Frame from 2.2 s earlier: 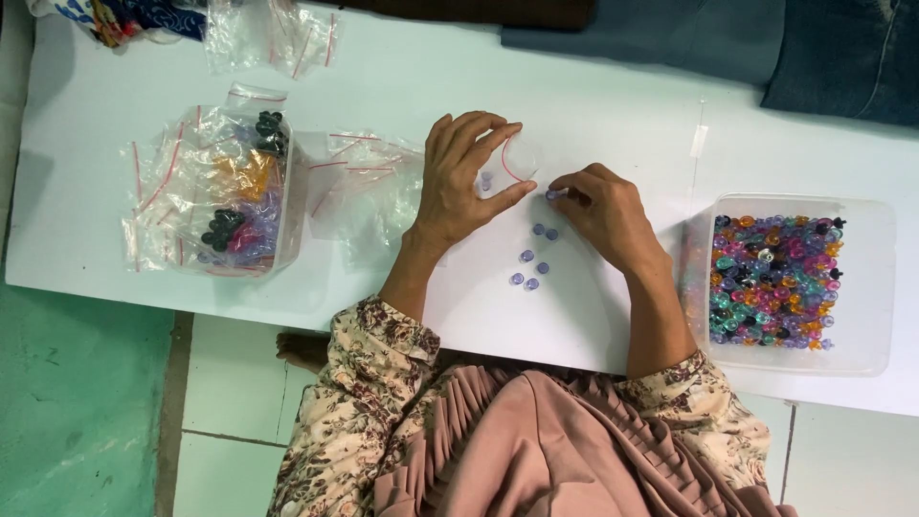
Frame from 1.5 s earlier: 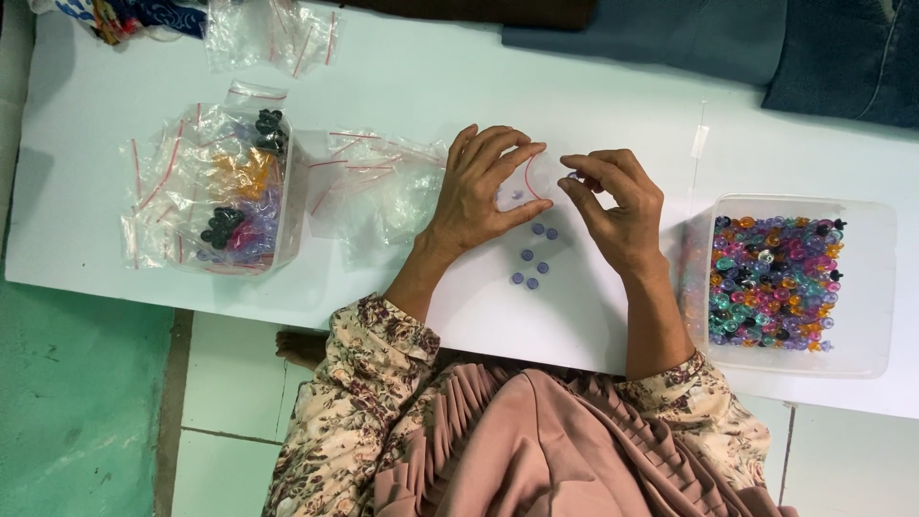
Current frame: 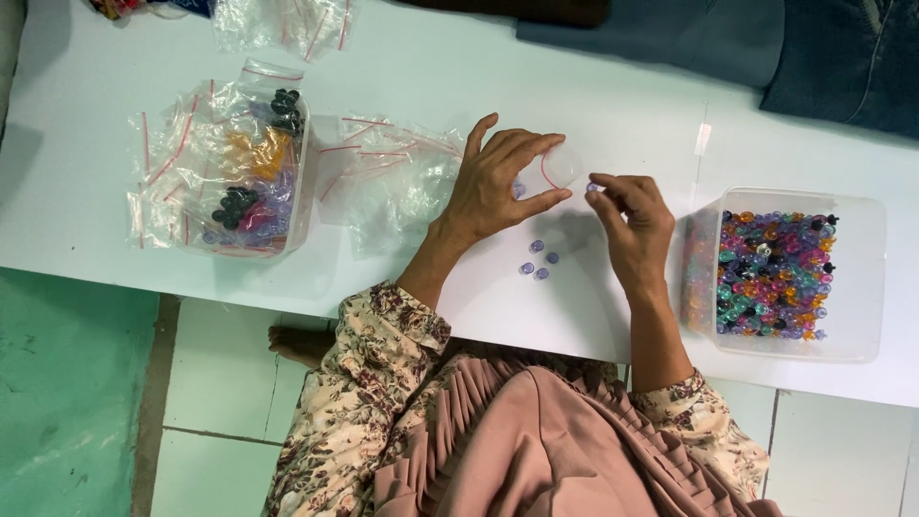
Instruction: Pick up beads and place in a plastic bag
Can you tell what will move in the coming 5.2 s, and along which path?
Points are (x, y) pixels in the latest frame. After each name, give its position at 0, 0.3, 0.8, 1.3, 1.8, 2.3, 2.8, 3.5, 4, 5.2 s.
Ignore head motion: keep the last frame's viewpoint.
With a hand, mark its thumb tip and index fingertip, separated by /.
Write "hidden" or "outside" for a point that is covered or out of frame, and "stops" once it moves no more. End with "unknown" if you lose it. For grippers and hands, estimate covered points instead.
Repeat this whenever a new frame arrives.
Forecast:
purple bead: (537, 246) (537, 246) (537, 246) (537, 246) (551, 243) (585, 185) hidden hidden hidden hidden
purple bead: (551, 257) (551, 257) (551, 257) (549, 255) (558, 246) (591, 189) hidden hidden hidden hidden
purple bead: (527, 267) (527, 267) (527, 267) (527, 267) (527, 267) (527, 267) (527, 267) (528, 269) (601, 214) hidden
purple bead: (541, 273) (541, 273) (541, 273) (541, 273) (541, 273) (541, 273) (541, 273) (578, 243) (610, 217) hidden
left hand: (569, 196)/(561, 136) (574, 203)/(567, 144) (576, 203)/(568, 143) (571, 197)/(564, 137) (572, 202)/(567, 143) (576, 209)/(571, 151) (577, 210)/(571, 150) (572, 202)/(567, 144) (577, 209)/(571, 152) (550, 169)/(568, 140)
right hand: (592, 192)/(595, 177) (592, 179)/(598, 157) (584, 163)/(589, 141) (550, 250)/(548, 231) (558, 248)/(551, 236) (590, 190)/(591, 174) (588, 180)/(589, 161) (533, 273)/(532, 262) (602, 218)/(605, 202) (592, 164)/(583, 137)

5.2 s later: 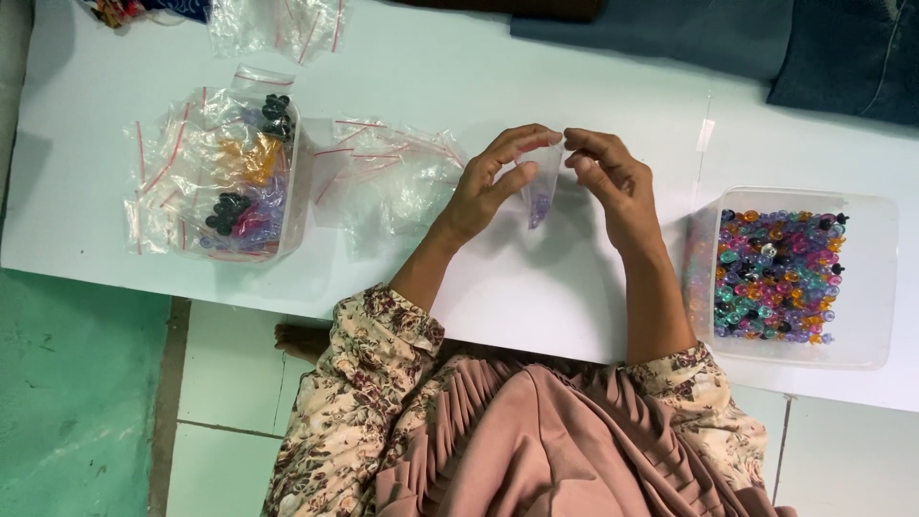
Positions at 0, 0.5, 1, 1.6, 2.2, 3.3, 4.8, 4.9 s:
small clear zip bag: (543, 181) (567, 151) (570, 152) (573, 149) (564, 141) (571, 147) (572, 168) (574, 169)
left hand: (534, 167)/(553, 136) (538, 173)/(558, 141) (555, 187)/(558, 175) (562, 180)/(562, 171) (553, 161)/(556, 157) (548, 163)/(548, 167) (561, 181)/(557, 183) (563, 184)/(559, 183)
right hand: (579, 160)/(572, 133) (574, 167)/(571, 165) (569, 168)/(570, 170) (564, 170)/(569, 180) (563, 169)/(564, 168) (562, 168)/(562, 168) (585, 158)/(581, 164) (589, 156)/(586, 161)

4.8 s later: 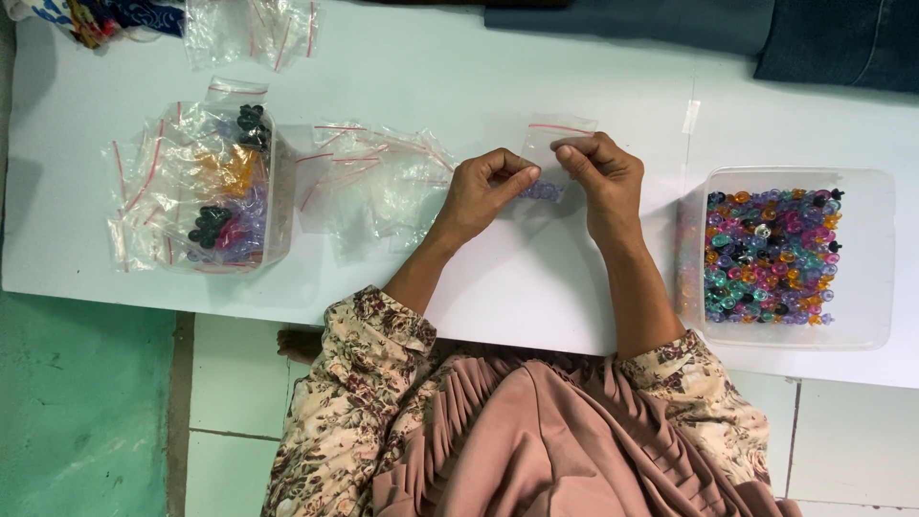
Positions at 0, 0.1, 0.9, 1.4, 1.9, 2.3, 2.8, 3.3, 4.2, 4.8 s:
small clear zip bag: (550, 158) (551, 159) (539, 160) (537, 174) (516, 162) (431, 183) (158, 191) (199, 159) stops
left hand: (538, 172)/(536, 174) (540, 175)/(537, 174) (533, 164)/(531, 153) (530, 166)/(533, 169) (490, 144)/(491, 146) (361, 184)/(357, 184) (99, 227)/(102, 245) (128, 224)/(78, 230) (730, 251)/(745, 238) (727, 218)/(728, 226)
right hand: (560, 147)/(558, 153) (565, 144)/(562, 150) (539, 160)/(540, 167) (550, 160)/(545, 163) (512, 188)/(515, 189) (442, 199)/(440, 194) (162, 173)/(147, 152) (167, 153)/(160, 133) (789, 267)/(782, 252) (740, 254)/(747, 252)

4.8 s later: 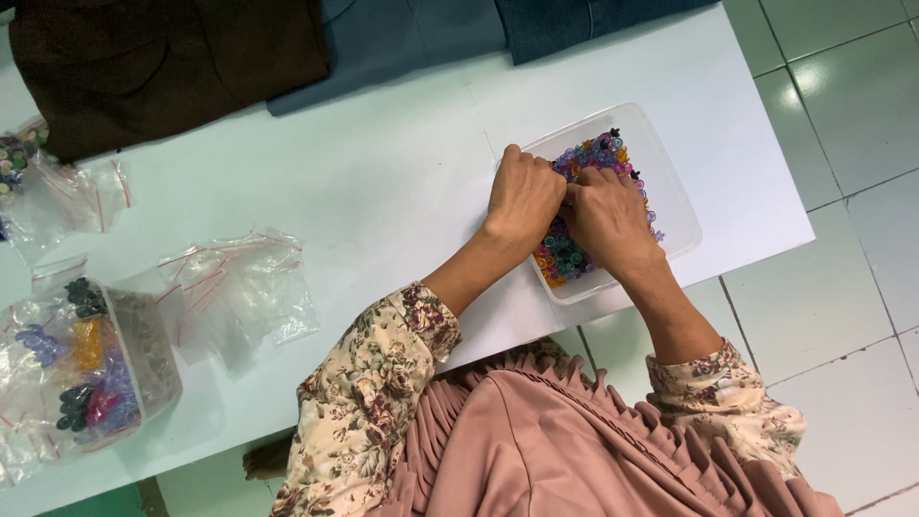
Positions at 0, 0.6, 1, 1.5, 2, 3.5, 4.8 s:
purple bead: hidden (490, 197) (373, 242) stops
purple bead: hidden hidden hidden hidden hidden (454, 232) (382, 267)
left hand: (536, 188)/(540, 194) (489, 205)/(484, 195) (371, 252)/(365, 242) (389, 238)/(381, 227) (552, 193)/(553, 200) (449, 235)/(444, 235) (501, 243)/(499, 228)
right hand: (567, 211)/(571, 207) (557, 189)/(563, 181) (406, 242)/(400, 233) (413, 245)/(408, 232) (585, 193)/(583, 187) (536, 202)/(531, 193) (549, 215)/(545, 208)

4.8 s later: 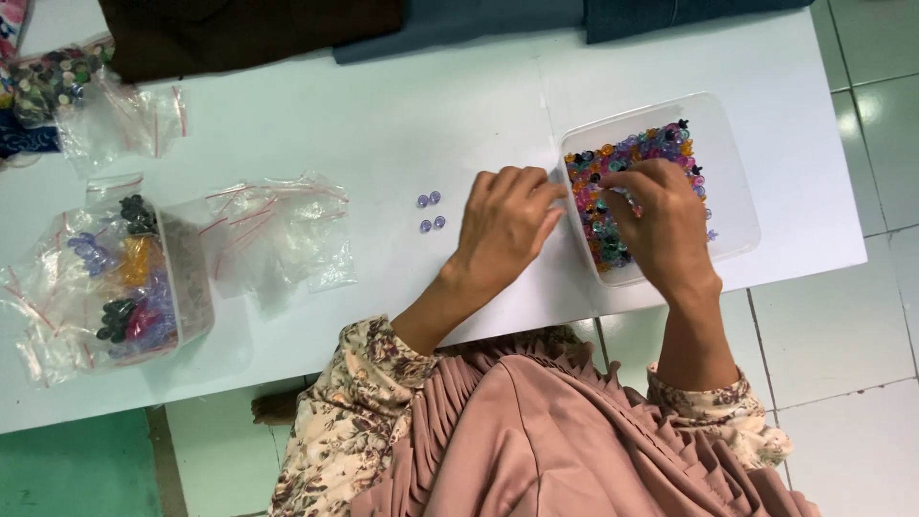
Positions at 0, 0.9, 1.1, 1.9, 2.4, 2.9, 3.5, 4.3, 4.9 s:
purple bead: hidden hidden hidden (419, 265) (430, 253) stops
left hand: (557, 212)/(559, 196) (597, 194)/(595, 196) (598, 189)/(604, 188) (425, 273)/(421, 258) (436, 260)/(421, 250) (436, 260)/(422, 244) (552, 236)/(549, 217) (576, 204)/(579, 213) (583, 206)/(581, 213)
right hand: (611, 191)/(608, 183) (633, 195)/(622, 187) (629, 193)/(626, 183) (571, 211)/(573, 198) (444, 248)/(442, 242) (445, 246)/(441, 239) (598, 219)/(589, 208) (609, 216)/(609, 214) (617, 209)/(614, 204)

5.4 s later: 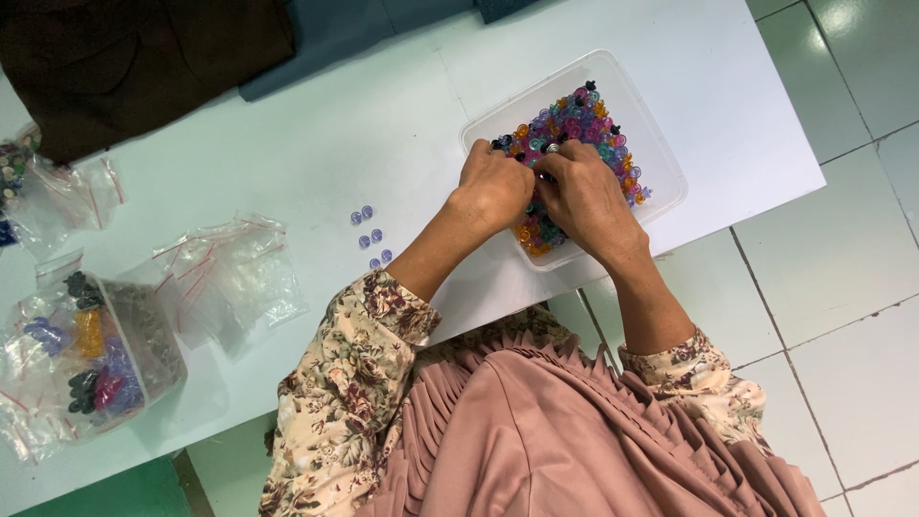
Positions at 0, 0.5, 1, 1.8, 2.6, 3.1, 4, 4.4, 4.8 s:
purple bead: hidden hidden (416, 207) (374, 287) stops
left hand: (515, 203)/(507, 199) (528, 220)/(517, 204) (408, 208)/(413, 201) (373, 289)/(366, 288) (436, 247)/(429, 235) (544, 232)/(524, 233) (522, 198)/(527, 204) (524, 198)/(529, 200) (514, 216)/(512, 209)
right hand: (540, 182)/(537, 177) (540, 182)/(539, 176) (521, 169)/(520, 160) (397, 278)/(388, 271) (455, 262)/(443, 254) (574, 214)/(545, 213) (572, 192)/(555, 190) (582, 187)/(561, 182) (581, 196)/(568, 200)

